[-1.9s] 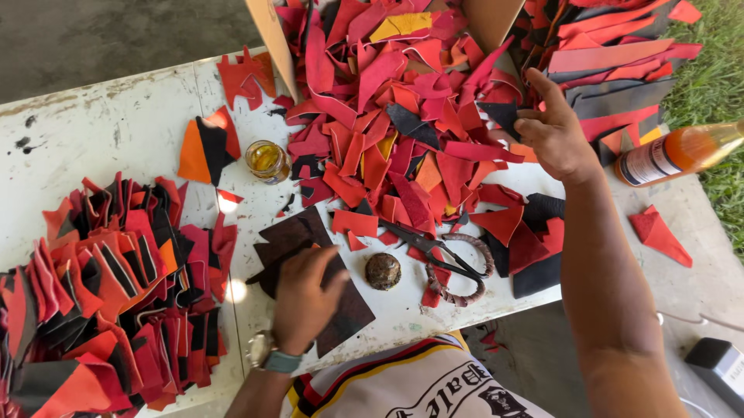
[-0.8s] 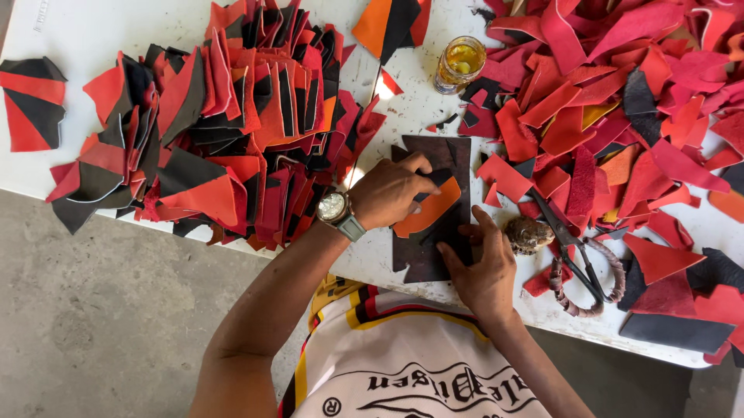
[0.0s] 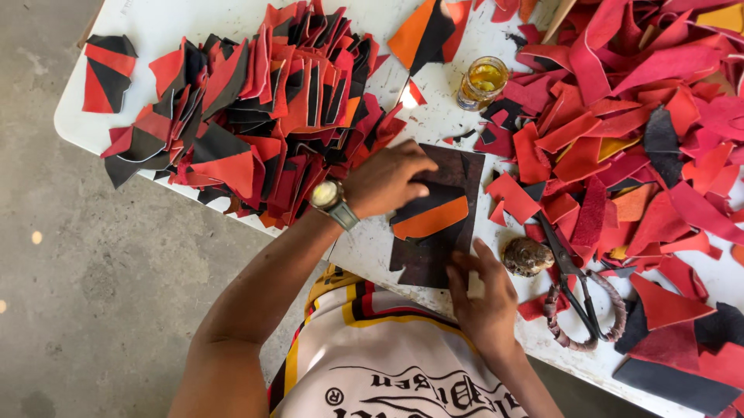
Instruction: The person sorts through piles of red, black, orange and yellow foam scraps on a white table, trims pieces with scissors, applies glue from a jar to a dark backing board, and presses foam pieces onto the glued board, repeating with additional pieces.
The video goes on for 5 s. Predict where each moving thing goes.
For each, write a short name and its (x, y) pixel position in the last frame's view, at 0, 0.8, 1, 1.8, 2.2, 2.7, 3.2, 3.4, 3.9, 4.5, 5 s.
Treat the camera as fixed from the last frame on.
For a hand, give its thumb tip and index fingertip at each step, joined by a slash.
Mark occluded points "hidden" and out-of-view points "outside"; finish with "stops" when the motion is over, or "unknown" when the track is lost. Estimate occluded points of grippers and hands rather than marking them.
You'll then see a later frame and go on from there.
small black triangular foam piece: (438, 242) (438, 242) (438, 242) (470, 248) (487, 251) (447, 155) (484, 174) (488, 186) (482, 182) (483, 188) (477, 177)
left hand: (425, 194)/(431, 169) (426, 199)/(432, 174) (426, 198)/(431, 174) (470, 238)/(466, 233) (481, 252)/(477, 242) (438, 165)/(443, 147) (464, 167)/(480, 134) (468, 180)/(488, 146) (463, 174)/(479, 141) (463, 178)/(479, 150) (461, 168)/(470, 148)
right hand: (450, 273)/(479, 241) (449, 239)/(454, 198) (461, 239)/(461, 193) (515, 111)/(489, 86) (498, 117)/(478, 107) (574, 136)/(563, 84) (510, 242)/(515, 171) (508, 228)/(518, 161) (546, 201)/(574, 130) (526, 202)/(537, 136) (497, 251)/(518, 180)

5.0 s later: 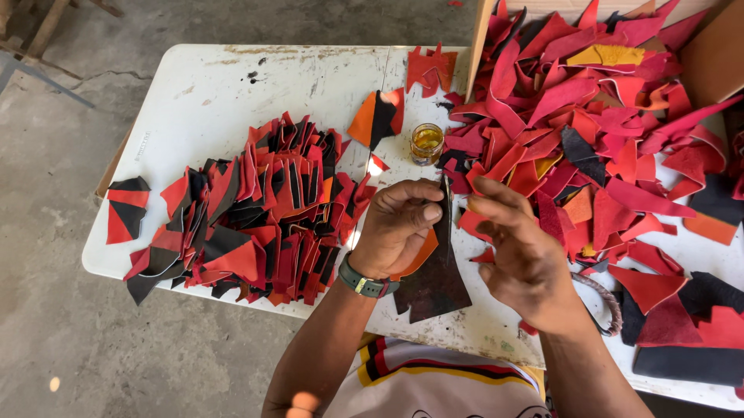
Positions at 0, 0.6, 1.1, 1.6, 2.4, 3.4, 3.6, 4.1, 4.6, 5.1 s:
small black triangular foam piece: (442, 216) (438, 203) (439, 215) (433, 199) (427, 192) (442, 241) (439, 249) (432, 221) (452, 292) (445, 300)
crusty brown jar stopper: (500, 278) (500, 278) (500, 278) (500, 278) (500, 278) (500, 278) (500, 278) (506, 275) (511, 273) (510, 239)
left hand: (433, 213)/(435, 195) (433, 219)/(439, 178) (435, 232)/(439, 196) (430, 214)/(431, 183) (428, 221)/(425, 170) (432, 247)/(440, 208) (434, 259)/(443, 219) (425, 229)/(426, 190) (445, 294)/(460, 282) (441, 197)/(419, 150)
right hand: (486, 277)/(477, 210) (487, 268)/(462, 240) (493, 216)/(485, 152) (472, 283)/(459, 234) (469, 270)/(455, 241) (485, 258)/(467, 213) (492, 224)/(473, 171) (472, 285)/(441, 250) (524, 283)/(522, 242) (525, 260)/(528, 219)

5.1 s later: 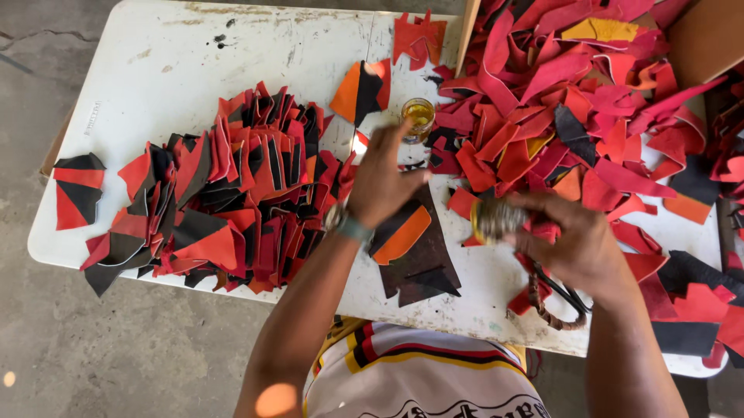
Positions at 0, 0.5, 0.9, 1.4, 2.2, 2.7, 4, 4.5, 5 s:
small black triangular foam piece: (432, 281) (432, 281) (432, 281) (432, 281) (432, 281) (432, 281) (426, 285) (447, 276) (426, 271)
small glass glue jar: (416, 120) (445, 147) (446, 200) (441, 278) (439, 179) (409, 91) (420, 99) stops
crusty brown jar stopper: (496, 219) (480, 131) (470, 165) (482, 240) (457, 152) (411, 70) (420, 79) stops
left hand: (426, 176)/(404, 127) (444, 184)/(442, 146) (434, 212)/(451, 188) (395, 243)/(467, 228) (444, 202)/(428, 165) (422, 102)/(396, 71) (410, 222)/(414, 203) (414, 230)/(415, 208) (416, 232)/(420, 212)
right hand: (510, 241)/(514, 199) (485, 152)/(480, 113) (472, 182)/(460, 146) (480, 244)/(456, 202) (458, 172)/(459, 149) (497, 271)/(514, 268) (451, 295)/(462, 285) (465, 283)/(474, 277) (437, 298)/(441, 279)

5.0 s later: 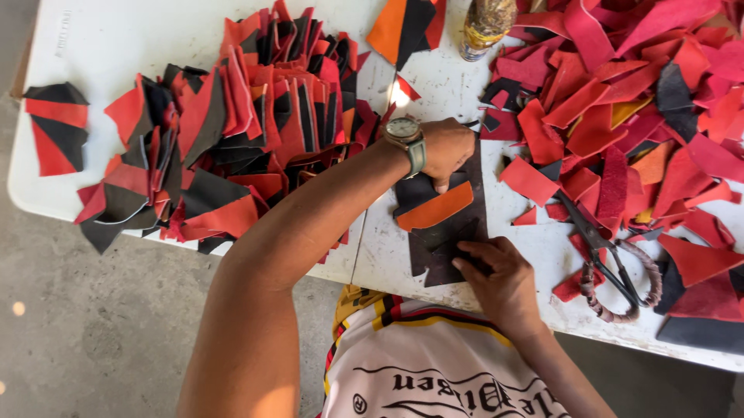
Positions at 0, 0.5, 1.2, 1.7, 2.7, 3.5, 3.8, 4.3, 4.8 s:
black and orange foam panel: (431, 200) (430, 202) (422, 200) (424, 200) (428, 197) (428, 197) (444, 189) (410, 157) (483, 181)
small black triangular foam piece: (457, 242) (459, 243) (448, 230) (448, 230) (448, 230) (448, 230) (457, 224) (499, 210) (568, 185)
left hand: (438, 191)/(445, 169) (436, 191)/(440, 171) (427, 190)/(431, 168) (429, 189)/(434, 166) (442, 164)/(429, 145) (388, 245)/(378, 246) (438, 193)/(428, 166) (404, 151)/(405, 138) (467, 166)/(480, 147)
right hand: (459, 264)/(464, 245) (454, 263)/(474, 244) (463, 268)/(474, 255) (456, 269)/(456, 246) (483, 258)/(493, 248) (495, 253)/(504, 239) (460, 233)/(480, 199) (483, 205)/(500, 185) (545, 183)/(579, 126)

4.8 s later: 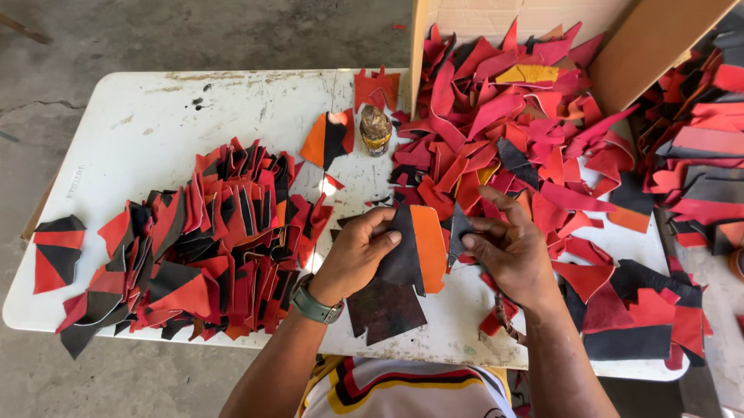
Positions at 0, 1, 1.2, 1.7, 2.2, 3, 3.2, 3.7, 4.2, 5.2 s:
black and orange foam panel: (413, 245) (404, 254) (405, 255) (405, 256) (405, 255) (423, 276) (423, 279) (416, 278) (417, 273) (397, 199)
small black triangular foam piece: (459, 233) (444, 232) (442, 231) (440, 231) (441, 235) (450, 245) (451, 247) (449, 256) (446, 255) (455, 195)
left hand: (400, 235)/(408, 219) (389, 243)/(394, 221) (389, 244)/(393, 221) (388, 245)/(391, 222) (390, 246)/(395, 224) (441, 252)/(439, 226) (438, 252)/(437, 224) (434, 251)/(435, 233) (433, 247)/(428, 215) (404, 221)/(400, 200)
right hand: (466, 239)/(480, 192) (457, 248)/(451, 194) (456, 248)/(450, 193) (453, 248)/(447, 195) (455, 248)/(448, 197) (461, 256)/(463, 213) (462, 258)/(465, 217) (456, 253)/(461, 223) (452, 246)/(451, 233) (433, 213)/(442, 181)

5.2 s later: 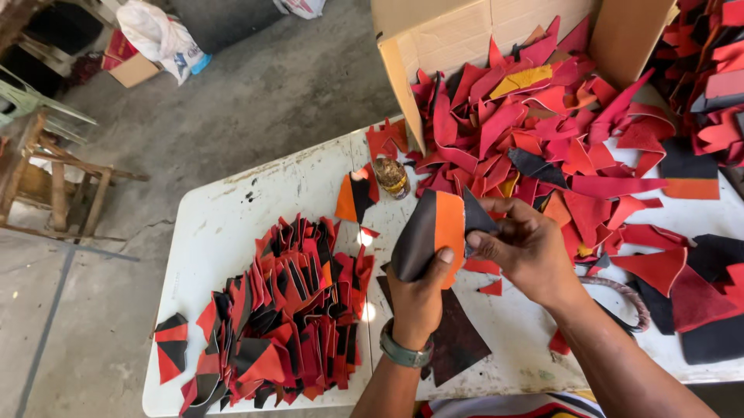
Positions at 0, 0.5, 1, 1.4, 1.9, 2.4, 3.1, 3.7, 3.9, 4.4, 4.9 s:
black and orange foam panel: (430, 233) (437, 233) (438, 232) (434, 233) (434, 297) (461, 279) (447, 296) (447, 292) (447, 291) (442, 293) (439, 295)
small black triangular foam piece: (478, 218) (488, 222) (483, 221) (479, 219) (469, 273) (475, 265) (452, 273) (453, 273) (453, 272) (453, 275) (451, 279)
left hand: (444, 252)/(437, 232) (453, 260)/(447, 230) (459, 257)/(454, 248) (456, 255)/(453, 251) (429, 302)/(398, 266) (466, 296)/(452, 262) (454, 315)/(441, 284) (454, 317)/(441, 283) (454, 317)/(441, 283) (449, 316)/(436, 284) (446, 318)/(434, 284)
right hand: (471, 237)/(473, 203) (482, 260)/(480, 218) (469, 253)/(478, 228) (476, 252)/(476, 222) (462, 293)/(462, 247) (473, 315)/(474, 274) (452, 315)/(448, 277) (455, 320)/(449, 280) (455, 319)/(453, 285) (453, 315)/(454, 290) (457, 326)/(450, 289)

